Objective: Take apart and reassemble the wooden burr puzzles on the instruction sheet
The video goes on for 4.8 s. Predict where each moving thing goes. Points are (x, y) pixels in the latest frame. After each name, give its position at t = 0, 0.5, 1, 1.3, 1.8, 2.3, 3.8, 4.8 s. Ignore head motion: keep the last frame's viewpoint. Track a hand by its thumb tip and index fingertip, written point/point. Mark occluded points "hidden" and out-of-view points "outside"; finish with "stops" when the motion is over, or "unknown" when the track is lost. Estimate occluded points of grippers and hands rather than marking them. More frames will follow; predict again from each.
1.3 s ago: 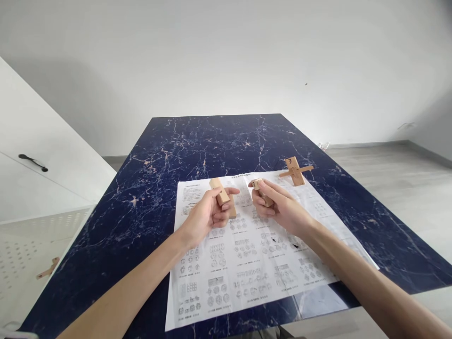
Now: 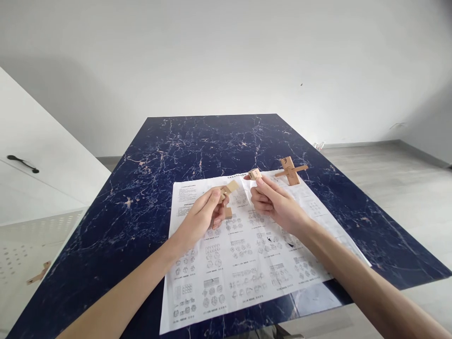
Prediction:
light wooden notched piece marked 3: (255, 176) (241, 183) (245, 181) (244, 181) (244, 180) (245, 181) (236, 199) (236, 197)
light wooden notched piece marked 2: (228, 189) (231, 186) (228, 185) (209, 194) (209, 187) stops
light wooden notched piece marked 1: (228, 212) (228, 212) (228, 212) (228, 212) (226, 210) (227, 203) (234, 194) (237, 195)
left hand: (225, 189)/(228, 208) (236, 197)/(238, 190) (227, 190)/(227, 189) (216, 192)/(212, 191) (235, 214)/(229, 201) (225, 196)/(231, 197) (236, 204)/(237, 187) (242, 206)/(247, 201)
right hand: (256, 178)/(251, 187) (250, 187)/(245, 202) (255, 183)/(252, 202) (254, 183)/(249, 201) (254, 181)/(250, 199) (253, 183)/(250, 199) (246, 196)/(254, 220) (247, 190)/(249, 216)

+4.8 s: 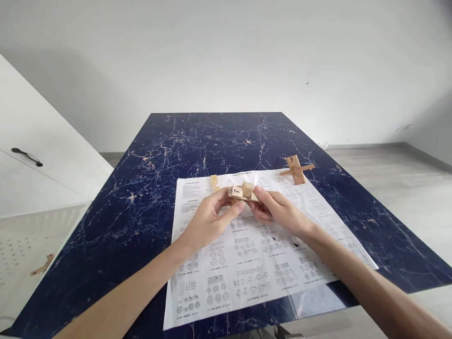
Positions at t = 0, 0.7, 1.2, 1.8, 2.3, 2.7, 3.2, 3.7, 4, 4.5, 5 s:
light wooden notched piece marked 3: (241, 194) (237, 197) (238, 200) (243, 196) (242, 198) (242, 199) (242, 199) (232, 187) (205, 165) (225, 179) (223, 180)
light wooden notched piece marked 2: (215, 183) (215, 183) (215, 183) (215, 183) (215, 183) (215, 183) (215, 183) (215, 183) (215, 183) (234, 192) (240, 190)
light wooden notched piece marked 1: (246, 190) (238, 209) (242, 212) (246, 203) (246, 205) (246, 206) (245, 206) (232, 193) (202, 173) (231, 178) (226, 178)
left hand: (248, 203)/(253, 198) (244, 193)/(247, 198) (248, 198)/(244, 204) (257, 217)/(249, 191) (260, 222)/(248, 192) (258, 219)/(248, 193) (259, 221)/(249, 194) (243, 196)/(238, 185) (193, 164)/(207, 173) (217, 170)/(228, 186) (227, 181)/(231, 184)
right hand: (253, 187)/(254, 213) (247, 199)/(262, 217) (250, 197)/(268, 217) (251, 190)/(271, 213) (251, 190)/(271, 213) (249, 190)/(272, 214) (250, 191)/(272, 212) (257, 188)/(263, 216) (253, 189)/(268, 215) (243, 201)/(247, 196) (242, 199)/(244, 196)

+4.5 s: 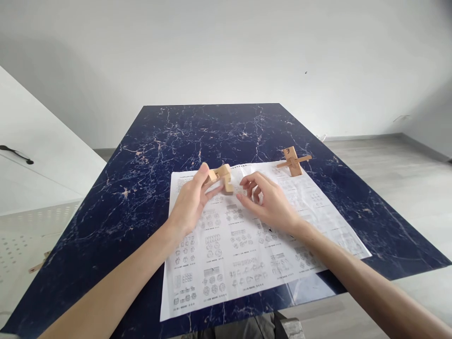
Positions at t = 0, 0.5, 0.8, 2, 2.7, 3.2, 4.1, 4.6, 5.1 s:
light wooden notched piece marked 3: (219, 172) (217, 173) (215, 170) (229, 180) (234, 191) (235, 193) (270, 161) (260, 158) (260, 158)
light wooden notched piece marked 2: (227, 185) (235, 182) (241, 177) (245, 190) (244, 196) (243, 193) (271, 162) (259, 158) (259, 158)
light wooden notched piece marked 1: (223, 170) (220, 170) (216, 175) (231, 190) (239, 201) (242, 202) (270, 162) (259, 161) (259, 161)
left hand: (210, 163)/(222, 180) (220, 174)/(226, 178) (229, 180)/(217, 165) (244, 202)/(229, 172) (249, 211)/(243, 182) (253, 216)/(243, 183) (236, 192)/(228, 181) (237, 194)/(238, 196) (232, 190)/(232, 193)
right hand: (238, 194)/(242, 190) (238, 192)/(239, 189) (245, 185)/(241, 182) (245, 194)/(232, 183) (241, 206)/(232, 187) (250, 192)/(249, 202) (264, 163)/(262, 169) (237, 192)/(239, 201) (238, 189)/(239, 196)

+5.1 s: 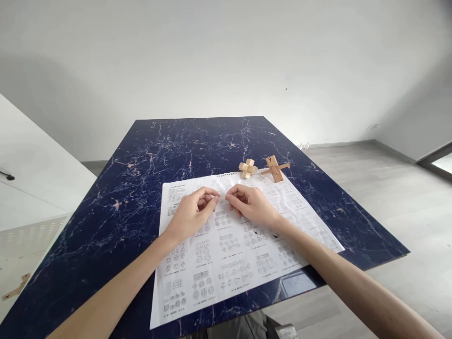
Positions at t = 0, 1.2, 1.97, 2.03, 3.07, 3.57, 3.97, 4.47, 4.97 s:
brown wooden slotted piece marked 2: (275, 169) (275, 169) (275, 169) (275, 169) (275, 169) (275, 169) (270, 161) stops
left hand: (220, 198)/(221, 201) (180, 188)/(179, 189) (169, 179)/(171, 180) (169, 178)/(171, 179) (162, 163)/(163, 164) (166, 164)/(168, 168) (174, 167)/(173, 171) (177, 169)/(176, 173) (178, 169)/(177, 170)
right hand: (226, 197)/(228, 204) (228, 197)/(232, 202) (227, 199)/(232, 203) (227, 199)/(232, 203) (226, 196)/(230, 202) (253, 169)/(251, 172) (265, 161)/(269, 149) (261, 165)/(269, 156) (260, 168)/(269, 148)

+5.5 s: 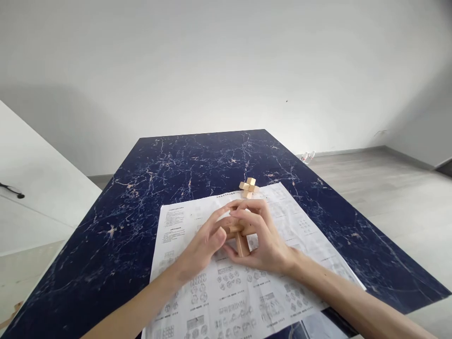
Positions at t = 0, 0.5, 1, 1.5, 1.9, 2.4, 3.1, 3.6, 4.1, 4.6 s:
brown wooden slotted piece marked 2: (239, 226) (246, 227) (241, 223) (241, 220) (234, 227) (244, 256) (223, 210) (235, 217) (237, 220) (239, 223)
brown wooden notched piece marked 3: (232, 232) (233, 232) (224, 227) (220, 225) (221, 223) (230, 253) (212, 210) (225, 220) stops
brown wooden C-notched piece: (242, 243) (241, 238) (233, 237) (234, 233) (240, 220) (241, 204) (227, 238) stops
left hand: (225, 228)/(238, 206) (229, 225)/(246, 224) (217, 221)/(244, 224) (211, 217)/(242, 224) (212, 213)/(242, 222) (207, 238)/(252, 246) (197, 200)/(229, 206) (215, 212)/(240, 207) (214, 210)/(243, 210) (216, 213)/(244, 220)
right hand: (228, 242)/(232, 213) (226, 263)/(233, 214) (231, 268)/(225, 207) (234, 267)/(227, 209) (246, 252)/(234, 200) (238, 216)/(244, 183) (227, 249)/(226, 201) (223, 246)/(231, 191) (226, 243)/(232, 197) (227, 247)/(230, 201)

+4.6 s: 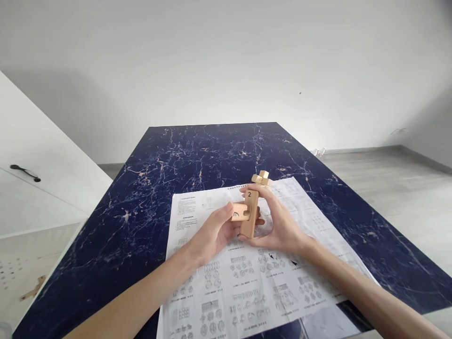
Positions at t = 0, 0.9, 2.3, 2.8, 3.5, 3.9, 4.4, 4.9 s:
brown wooden notched piece marked 3: (240, 212) (234, 210) (218, 208) (227, 207) (231, 210) (233, 220) (233, 232) (231, 230)
brown wooden C-notched piece: (257, 217) (257, 217) (257, 217) (257, 217) (257, 217) (257, 217) (241, 229) (237, 228)
left hand: (233, 200)/(260, 210) (220, 195)/(253, 200) (224, 197)/(230, 216) (227, 212)/(228, 201) (229, 212)/(235, 201) (243, 224)/(244, 211) (259, 251)/(251, 204) (261, 250)/(247, 200)
right hand: (241, 235)/(246, 190) (243, 232)/(248, 194) (247, 235)/(246, 195) (251, 238)/(246, 200) (251, 242)/(242, 198) (251, 240)/(242, 199) (253, 239)/(243, 200) (248, 237)/(241, 197)

